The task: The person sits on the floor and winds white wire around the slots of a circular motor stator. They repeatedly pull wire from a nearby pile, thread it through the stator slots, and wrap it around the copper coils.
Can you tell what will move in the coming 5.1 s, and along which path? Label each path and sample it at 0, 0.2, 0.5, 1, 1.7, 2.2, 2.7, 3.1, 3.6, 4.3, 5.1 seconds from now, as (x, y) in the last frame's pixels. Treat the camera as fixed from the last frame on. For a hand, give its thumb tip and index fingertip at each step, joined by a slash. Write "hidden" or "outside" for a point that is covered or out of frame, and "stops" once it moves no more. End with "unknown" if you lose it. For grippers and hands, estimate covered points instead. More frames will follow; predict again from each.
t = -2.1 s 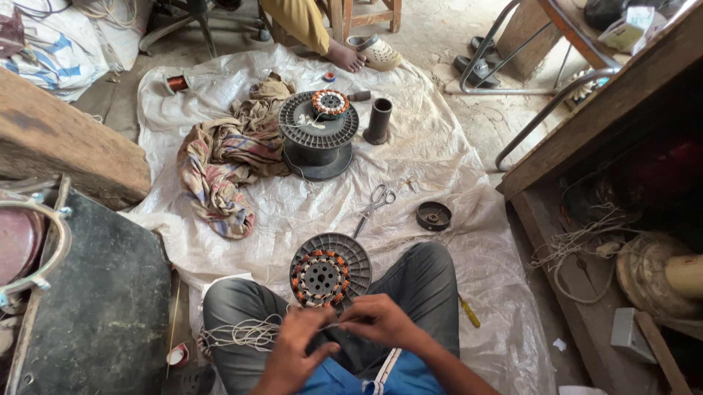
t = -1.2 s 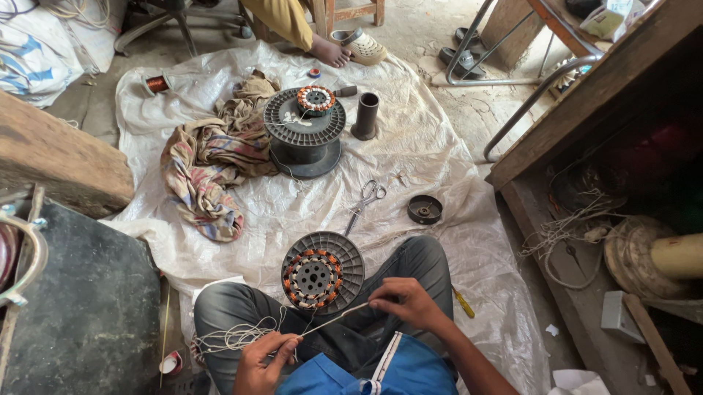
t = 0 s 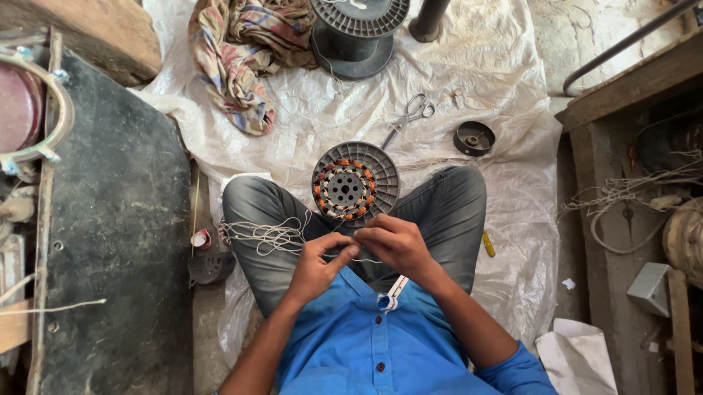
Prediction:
long white wire: (280, 236) (281, 233) (277, 233) (272, 235) (274, 236) (273, 236) (272, 237) (271, 235) (282, 237) (340, 229) (344, 224)
left hand: (356, 250)/(356, 245) (351, 251)/(353, 248) (333, 230)/(337, 229) (337, 230)/(334, 225) (338, 233)/(336, 227) (343, 231)/(335, 219) (346, 234)/(347, 226) (337, 228)/(333, 227) (361, 273)/(362, 268) (342, 239)/(351, 241) (340, 236)/(347, 237)
right hand: (362, 244)/(358, 234) (361, 246)/(358, 235) (366, 234)/(367, 226) (362, 208)/(363, 205) (359, 207)/(359, 203) (355, 197)/(357, 195) (349, 207)/(351, 200) (345, 233)/(344, 220) (367, 251)/(356, 239) (484, 184)/(486, 179) (468, 197)/(480, 177)

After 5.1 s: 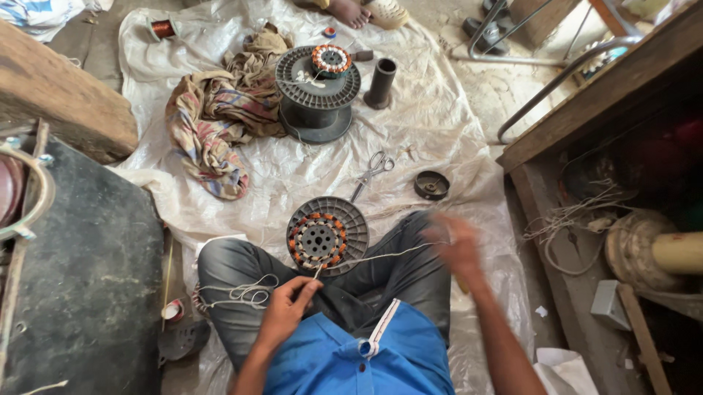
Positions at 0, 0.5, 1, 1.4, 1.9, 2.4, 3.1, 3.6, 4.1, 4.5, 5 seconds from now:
long white wire: (316, 273) (311, 274) (306, 273) (311, 270) (343, 261) (387, 268) (392, 258) (400, 254) (375, 265) (405, 255) (398, 251)
left hand: (313, 285)/(320, 286) (311, 283)/(318, 286) (304, 281)/(312, 283) (306, 283)/(313, 284) (301, 285)/(308, 286) (308, 285)/(315, 287) (304, 278)/(317, 281) (298, 280)/(308, 278) (305, 268)/(314, 263) (308, 254)/(315, 249) (312, 270)/(313, 259)
right hand: (427, 236)/(434, 217) (338, 273)/(344, 264) (393, 264)/(399, 258) (357, 273)/(362, 251) (493, 215)/(494, 211) (338, 286)/(340, 278) (343, 281)/(339, 262) (358, 261)/(356, 254) (402, 252)/(402, 238) (318, 275)/(316, 266) (324, 278)/(326, 271)

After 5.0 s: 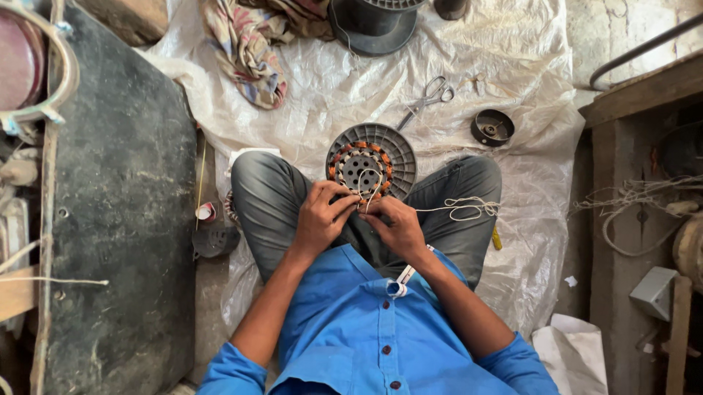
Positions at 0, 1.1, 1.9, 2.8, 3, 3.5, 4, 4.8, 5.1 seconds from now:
long white wire: (453, 206) (452, 211) (448, 207) (462, 221) (466, 222) (463, 223) (468, 220) (468, 220) (377, 209)
left hand: (353, 209)/(356, 199) (360, 215)/(357, 200) (358, 211)/(356, 198) (358, 213)/(357, 198) (357, 215)/(358, 202) (352, 210)/(354, 197) (373, 258)/(373, 250) (369, 268)/(372, 250) (290, 234)/(287, 226)
right hand: (364, 219)/(367, 212) (378, 214)/(390, 202) (444, 220)/(454, 198) (365, 234)/(362, 231) (361, 239)/(356, 236) (359, 235)/(352, 235) (388, 257)/(384, 252) (382, 261)/(381, 252) (464, 190)/(467, 184)

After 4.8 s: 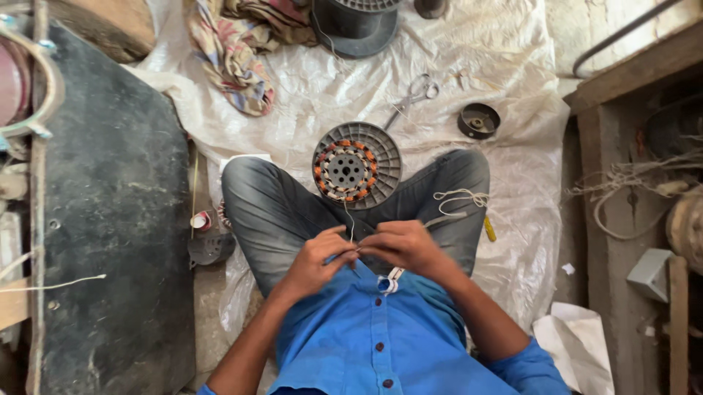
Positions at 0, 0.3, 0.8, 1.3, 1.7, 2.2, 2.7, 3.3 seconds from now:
long white wire: (450, 206) (361, 201) (336, 201) (331, 213) (292, 191) (269, 199) (257, 203) (253, 205)
left hand: (356, 260)/(359, 242) (277, 232)/(274, 224) (269, 217)/(281, 208) (346, 239)/(349, 215) (242, 182)/(203, 158) (195, 186)/(196, 185) (310, 222)/(326, 212) (322, 212)/(328, 209)
right hand: (369, 252)/(367, 243) (445, 177)/(448, 171) (389, 198)/(389, 191) (356, 227)/(355, 218) (396, 202)/(398, 196) (420, 188)/(421, 183) (376, 211)/(376, 204) (372, 212)/(370, 204)

